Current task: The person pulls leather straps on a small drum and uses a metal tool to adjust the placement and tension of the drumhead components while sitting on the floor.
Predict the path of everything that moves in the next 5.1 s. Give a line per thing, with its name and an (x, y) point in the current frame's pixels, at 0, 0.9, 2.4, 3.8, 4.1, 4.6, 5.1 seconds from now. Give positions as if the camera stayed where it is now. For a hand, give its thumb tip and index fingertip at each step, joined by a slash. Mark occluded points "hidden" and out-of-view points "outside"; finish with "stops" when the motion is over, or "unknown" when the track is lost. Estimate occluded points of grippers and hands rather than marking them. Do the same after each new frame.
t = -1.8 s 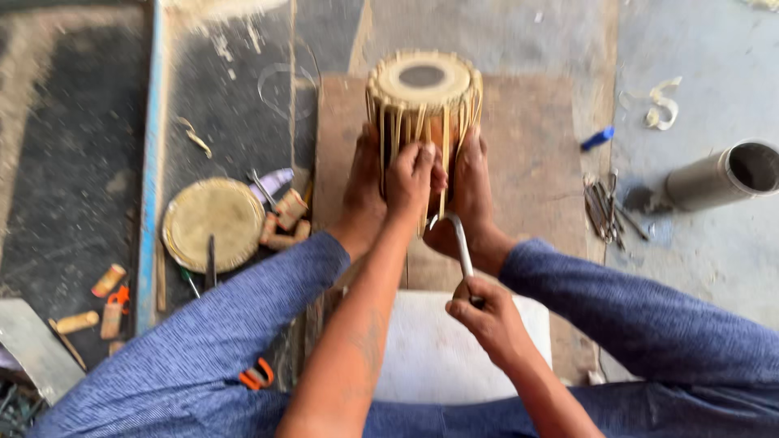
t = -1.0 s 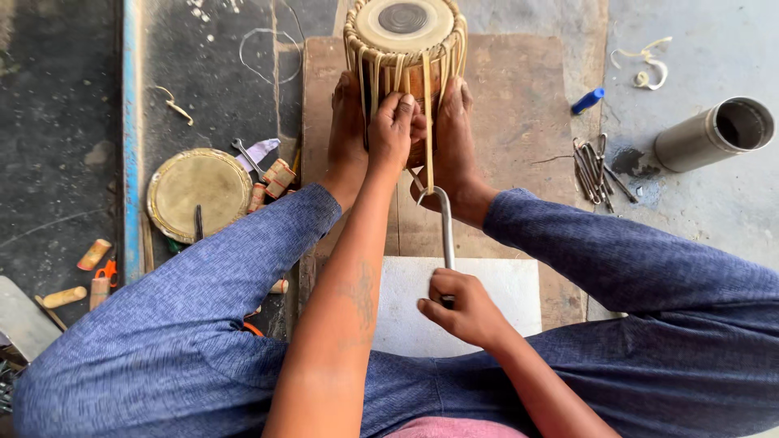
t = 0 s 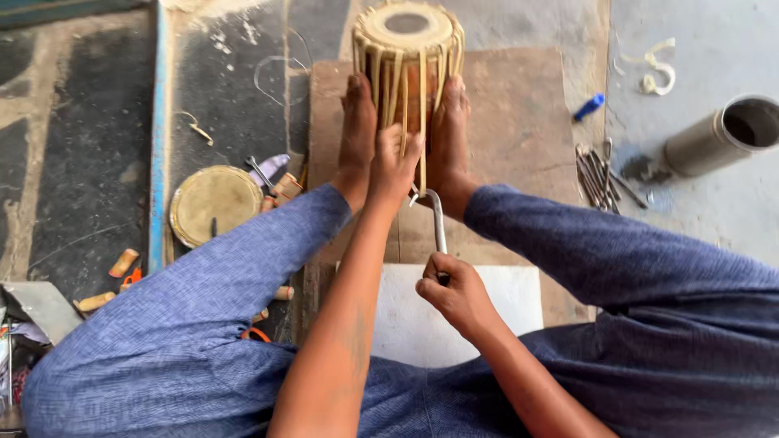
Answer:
small wooden tabla drum with leather straps: (408, 75) (391, 77) (398, 85) (392, 60) (395, 59) (398, 70) (400, 72)
metal hook tool: (439, 231) (433, 239) (448, 168) (436, 218) (431, 207) (446, 227) (445, 233)
left hand: (419, 138)/(408, 131) (437, 182)/(426, 178) (405, 123)/(416, 144) (400, 78)/(412, 98) (398, 69)/(403, 77) (418, 151)/(415, 144) (433, 183)/(427, 199)
right hand: (422, 285)/(436, 291) (419, 324)/(441, 313) (422, 236)/(431, 228) (417, 280)/(433, 280) (413, 265)/(426, 267) (436, 279)/(447, 282) (434, 297)/(450, 301)

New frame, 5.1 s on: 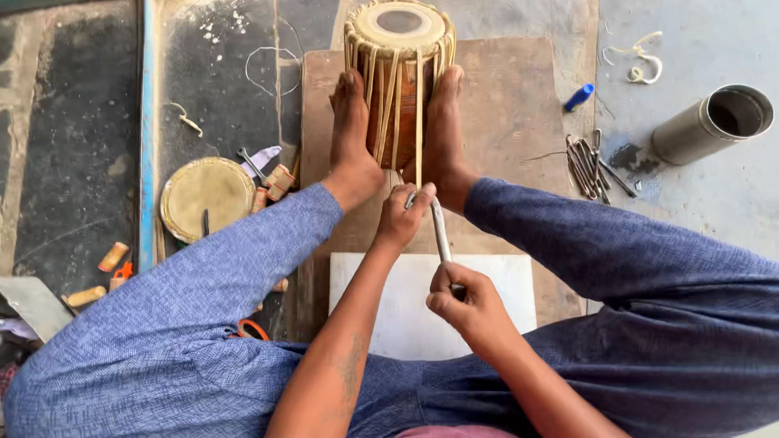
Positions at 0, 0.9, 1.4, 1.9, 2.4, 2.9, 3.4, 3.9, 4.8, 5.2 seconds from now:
small wooden tabla drum with leather straps: (398, 80) (386, 95) (393, 98) (387, 85) (391, 85) (398, 79) (401, 73) (391, 110) (371, 73) (377, 83)
metal hook tool: (442, 238) (432, 179) (442, 249) (427, 134) (453, 228) (437, 242) (443, 229) (439, 257) (425, 210) (416, 224)
left hand: (430, 189)/(424, 205) (407, 162)/(394, 171) (414, 95)/(399, 124) (392, 96)/(402, 116) (400, 96)/(410, 100) (401, 102)/(412, 112) (400, 83)/(408, 102) (423, 169)/(416, 189) (390, 129)/(376, 122) (380, 90)/(388, 106)
right hand: (431, 302)/(447, 305) (416, 233)/(432, 233) (431, 326)/(446, 318) (405, 204)/(408, 195) (444, 280)/(455, 283) (414, 309)/(428, 306) (422, 289)/(438, 292) (428, 317)/(441, 316) (420, 261)/(419, 258) (415, 284)/(430, 278)

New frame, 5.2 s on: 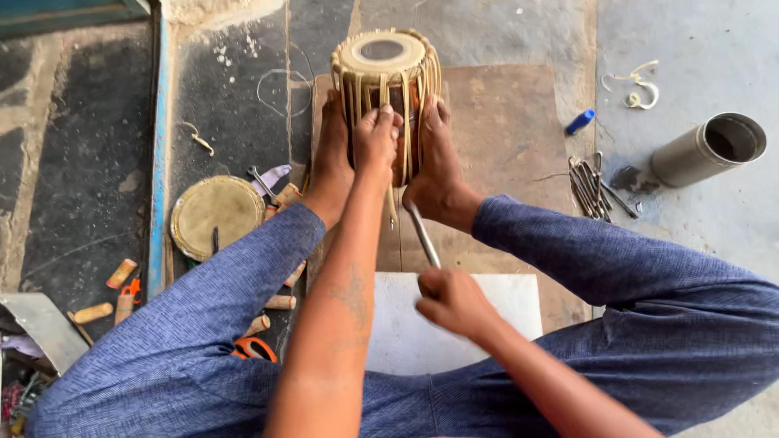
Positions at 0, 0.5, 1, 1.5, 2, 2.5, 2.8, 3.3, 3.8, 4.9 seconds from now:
small wooden tabla drum with leather straps: (386, 100) (385, 98) (392, 103) (397, 102) (411, 103) (407, 105) (398, 109) (393, 100) (390, 104) (388, 91)
metal hook tool: (425, 241) (424, 218) (454, 249) (431, 267) (451, 258) (444, 256) (437, 155) (440, 228) (440, 177) (444, 245)
left hand: (389, 107)/(397, 122) (386, 106)/(395, 122) (390, 111)/(400, 122) (395, 107)/(405, 115) (416, 111)/(415, 109) (438, 151)/(436, 167) (406, 166)/(406, 182) (423, 145)/(398, 143) (397, 108)/(407, 123) (399, 104)/(411, 109)
right hand: (424, 301)/(438, 295) (411, 276)/(423, 271) (442, 320)/(453, 326) (413, 332)/(428, 328) (432, 312)/(450, 315) (435, 322)/(449, 325) (413, 216)/(411, 209) (427, 286)/(444, 285) (413, 244)/(425, 240) (423, 317)/(437, 316)

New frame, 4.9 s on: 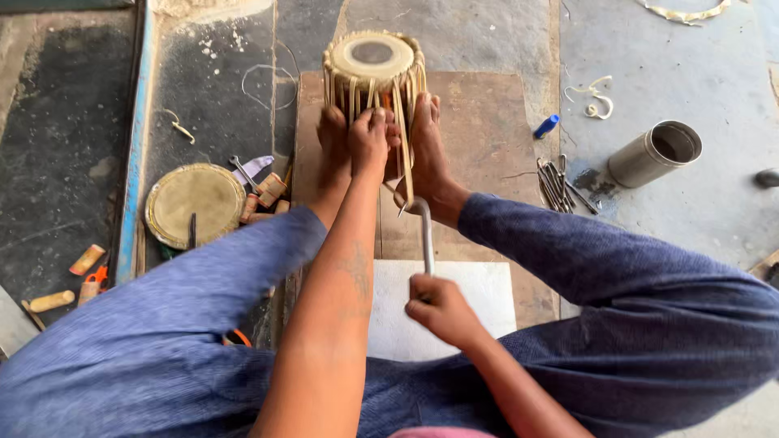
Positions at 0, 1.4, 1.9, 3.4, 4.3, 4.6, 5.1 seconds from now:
small wooden tabla drum with leather straps: (375, 100) (392, 110) (383, 107) (361, 106) (359, 108) (366, 99) (370, 96)
metal hook tool: (427, 241) (434, 266) (415, 256) (403, 147) (414, 243) (399, 244) (404, 229)
left hand: (385, 112)/(395, 118) (400, 132)/(377, 70) (414, 173)/(406, 174) (361, 110)/(369, 125) (363, 117)/(373, 129) (367, 112)/(377, 120) (369, 102)/(372, 104)
right hand: (408, 308)/(421, 307) (425, 337)/(440, 336) (407, 327)/(422, 318) (380, 216)/(390, 211) (397, 296)/(413, 300) (372, 299)/(394, 299) (386, 279)/(403, 282)

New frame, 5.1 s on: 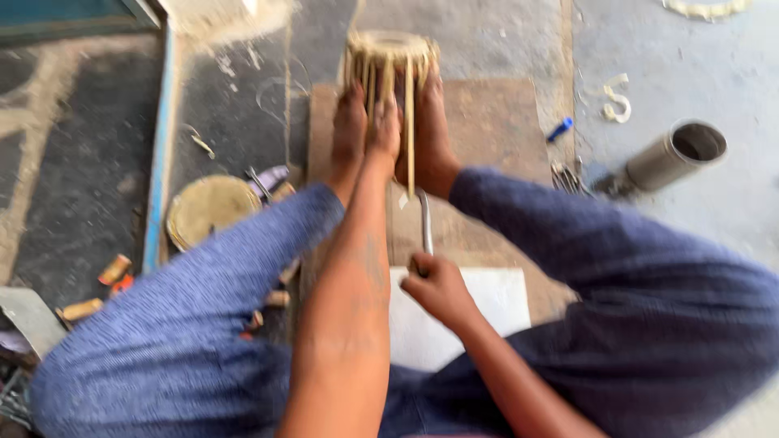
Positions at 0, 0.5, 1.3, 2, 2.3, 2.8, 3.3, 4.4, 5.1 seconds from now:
small wooden tabla drum with leather straps: (391, 91) (400, 112) (391, 92) (387, 113) (387, 95) (390, 103) (380, 85) (397, 83) (397, 87)
metal hook tool: (426, 226) (438, 241) (420, 135) (432, 253) (416, 198) (426, 205) (422, 231) (432, 218) (439, 237)
left hand: (389, 98)/(393, 99) (410, 175)/(363, 103) (385, 161)/(372, 172) (403, 115)/(403, 135) (383, 106)/(392, 122) (394, 116)/(401, 136) (381, 94)/(392, 109) (403, 139)/(363, 88) (413, 138)/(349, 74)
right hand: (408, 277)/(425, 280) (424, 278)/(435, 284) (395, 195)/(392, 189) (428, 320)/(443, 316) (403, 261)/(414, 252) (419, 255)/(433, 254) (407, 300)/(424, 297) (414, 264)/(427, 268) (428, 289)/(444, 293)

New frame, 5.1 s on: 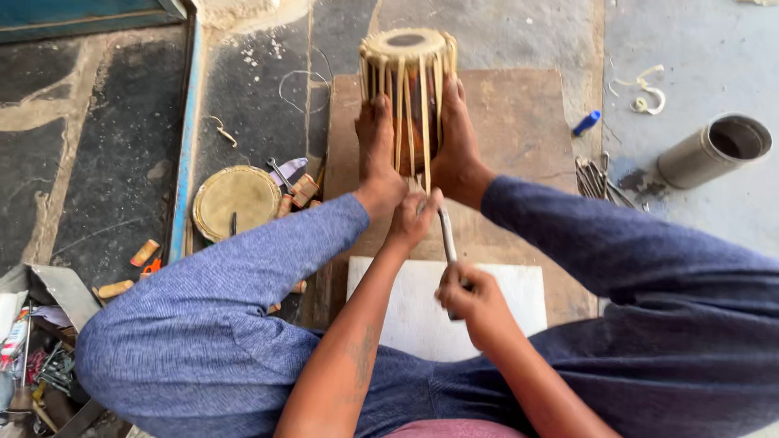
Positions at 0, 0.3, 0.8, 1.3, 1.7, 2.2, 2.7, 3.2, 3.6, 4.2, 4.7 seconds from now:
small wooden tabla drum with leather straps: (408, 97) (398, 109) (401, 115) (402, 117) (401, 118) (398, 117) (403, 117) (400, 106) (402, 109) (399, 118) (410, 117)
metal hook tool: (448, 243) (419, 223) (432, 158) (446, 256) (443, 264) (431, 215) (435, 214) (438, 241) (431, 241) (442, 248) (449, 263)
left hand: (423, 146)/(363, 85) (407, 173)/(403, 183) (406, 193)/(396, 206) (411, 166)/(377, 117) (411, 167)/(373, 121) (397, 127)/(407, 139) (403, 121)/(409, 136) (401, 119)/(410, 126) (394, 89)/(402, 101) (404, 112)/(410, 132) (424, 211)/(372, 142)
right hand: (436, 295)/(452, 300) (414, 283)/(429, 279) (416, 196)/(421, 200) (404, 168)/(422, 143) (442, 112)/(416, 112) (416, 277)/(428, 271) (424, 270)/(439, 267) (417, 312)/(430, 314) (415, 302)/(430, 305) (425, 301)/(438, 305) (434, 327)/(456, 327)

